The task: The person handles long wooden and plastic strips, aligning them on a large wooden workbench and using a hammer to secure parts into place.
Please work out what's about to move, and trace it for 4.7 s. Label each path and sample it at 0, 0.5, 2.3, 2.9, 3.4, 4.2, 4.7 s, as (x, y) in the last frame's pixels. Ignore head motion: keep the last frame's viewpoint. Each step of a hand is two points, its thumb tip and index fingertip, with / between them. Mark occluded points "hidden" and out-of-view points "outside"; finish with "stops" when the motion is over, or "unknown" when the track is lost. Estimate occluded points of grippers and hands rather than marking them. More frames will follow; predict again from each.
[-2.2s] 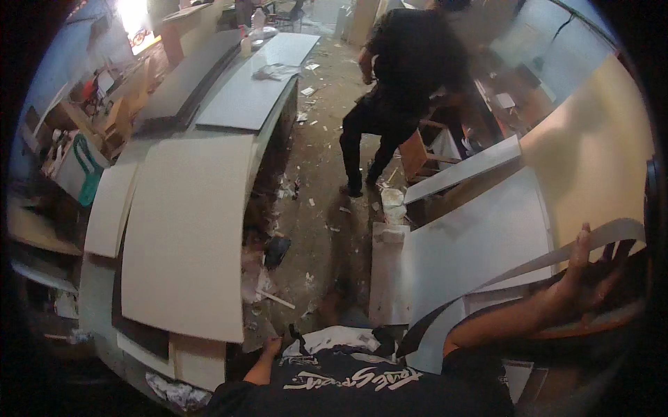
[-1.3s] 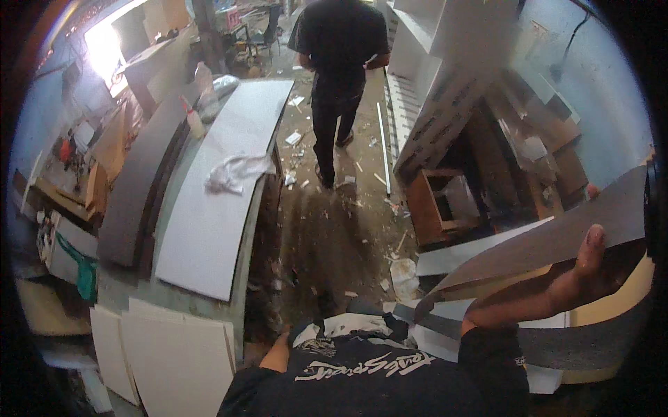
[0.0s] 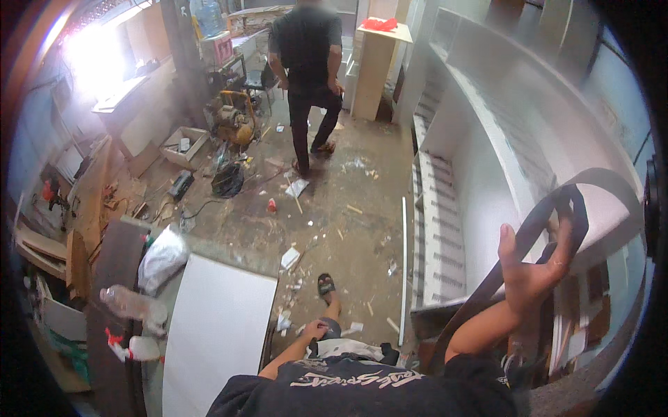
dark wood-grain laminate strip: (564, 196) (479, 76) outside (327, 0) outside outside outside
left hand: (327, 327)/(325, 324) (313, 243)/(307, 246) (281, 106)/(280, 110) (287, 85)/(286, 92) (302, 68)/(301, 73) (266, 60)/(265, 64) (255, 57)/(255, 60)
right hand: (510, 232)/(558, 197) (456, 96)/(478, 79) (329, 6)/outside (328, 7)/(327, 0) outside (304, 0)/outside outside

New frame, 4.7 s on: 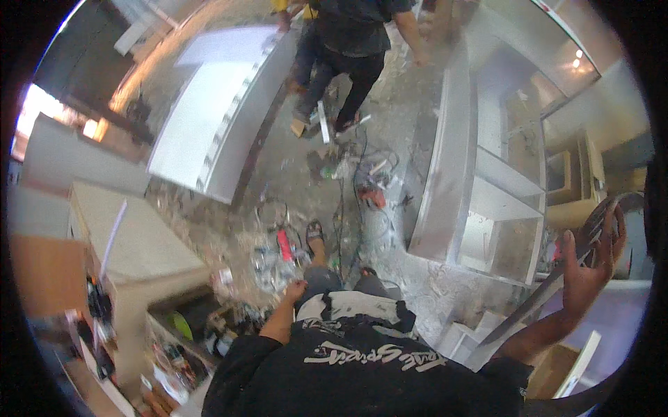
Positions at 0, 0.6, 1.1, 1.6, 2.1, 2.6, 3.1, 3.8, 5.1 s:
dark wood-grain laminate strip: (607, 208) (575, 93) (501, 3) outside outside outside outside outside outside
left hand: (304, 280)/(303, 281) (272, 196)/(271, 199) (287, 171)/(285, 176) (298, 152)/(294, 156) (342, 60)/(339, 66) outside outside outside outside
right hand: (578, 236)/(607, 204) (547, 141)/(575, 82) (483, 41)/(493, 3) (464, 13)/outside outside outside outside outside outside

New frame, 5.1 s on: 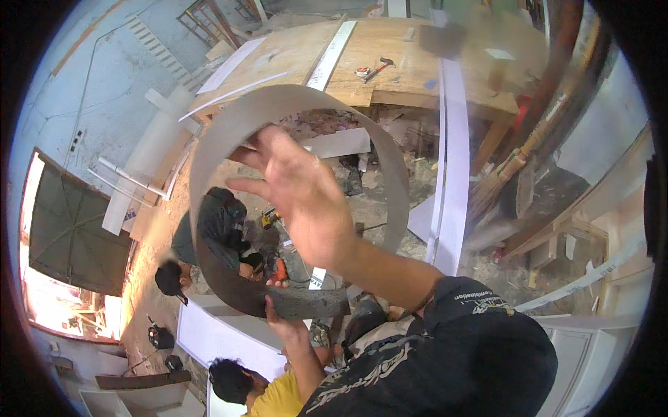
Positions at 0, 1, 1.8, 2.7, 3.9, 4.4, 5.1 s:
dark wood-grain laminate strip: (261, 104) (276, 106) (156, 54) (290, 2) (356, 48) (351, 63) (384, 40)
left hand: (264, 297)/(267, 281) (209, 250)/(216, 239) (233, 158)/(238, 154) (296, 161)/(284, 157) (313, 165)/(302, 158) (306, 200)/(290, 192) (317, 190)/(300, 183)
right hand: (280, 158)/(246, 120) (353, 72)/(325, 70) outside outside (345, 34)/(346, 31) (358, 37)/(356, 46) (386, 24)/(380, 24)

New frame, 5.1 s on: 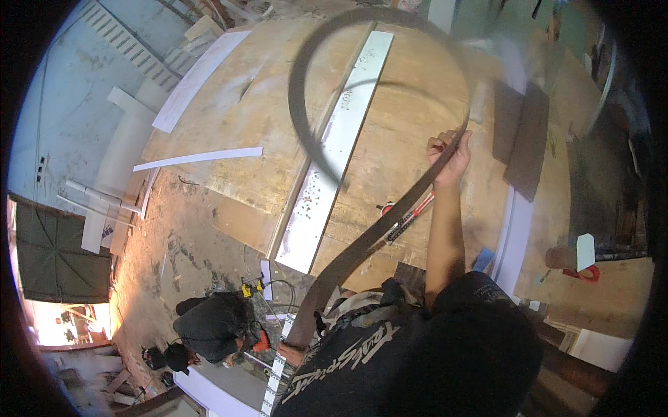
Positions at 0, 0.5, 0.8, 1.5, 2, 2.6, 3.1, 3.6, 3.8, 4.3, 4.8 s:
dark wood-grain laminate strip: (449, 154) (463, 148) (470, 162) (326, 66) (399, 75) (394, 144) (380, 163) (371, 176) (369, 185) (363, 190) (375, 186)
red and silver tape measure: (388, 211) (388, 211) (388, 211) (388, 211) (388, 211) (388, 211) (386, 214) (404, 196) (408, 192) (420, 194) (420, 194)
left hand: (300, 345)/(281, 338) (299, 335)/(278, 325) (267, 355)/(244, 344) (267, 328)/(247, 318) (306, 314)/(285, 307) (332, 306)/(305, 299) (350, 279)/(317, 272) (352, 274)/(318, 271) (342, 273)/(314, 270) (329, 296)/(311, 291) (312, 338)/(311, 342)
right hand: (470, 134)/(459, 132) (477, 142)/(465, 136) (489, 147)/(469, 136) outside outside (408, 140)/(418, 133) (384, 229)/(380, 206) (409, 215)/(402, 208) (398, 222)/(391, 211) (354, 293)/(331, 269) (371, 270)/(349, 242)

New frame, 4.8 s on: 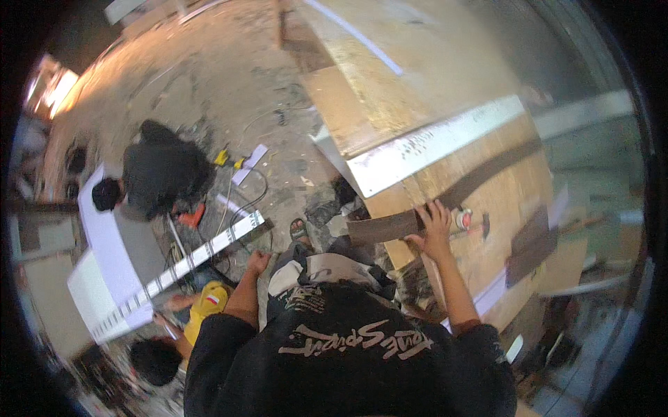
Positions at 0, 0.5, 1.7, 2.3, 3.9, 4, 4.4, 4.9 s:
dark wood-grain laminate strip: (461, 190) (487, 221) (494, 212) stops
large wooden T-square jig: (428, 144) (428, 144) (431, 141) (424, 113) (431, 90) stops
left hand: (269, 254)/(261, 256) (272, 235)/(269, 239) (334, 117)/(326, 95) (336, 154)/(334, 154) (375, 103)/(377, 109) (374, 100)/(376, 107) (368, 116)/(372, 112) (366, 111)/(366, 114)
right hand: (407, 237)/(417, 206) (449, 277)/(447, 250) (403, 241)/(396, 241) (458, 206)/(454, 208) (370, 128)/(374, 130) stops

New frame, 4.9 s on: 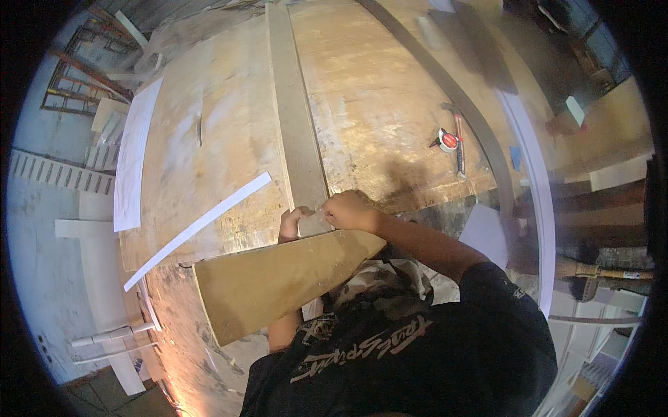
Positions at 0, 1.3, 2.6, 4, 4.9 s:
large wooden T-square jig: (299, 141) (310, 165) (306, 153) (308, 169) (301, 164)
red-handled claw hammer: (459, 138) (459, 138) (437, 126) (357, 229) (353, 235)
left hand: (308, 222)/(310, 219) (310, 213)/(318, 214) (310, 210)/(320, 210) (306, 214)/(313, 215) (293, 219)/(298, 221)
right hand: (328, 218)/(330, 215) (332, 220)/(338, 217) (441, 147)/(439, 154) (357, 238)/(358, 237) (355, 246)/(357, 241)

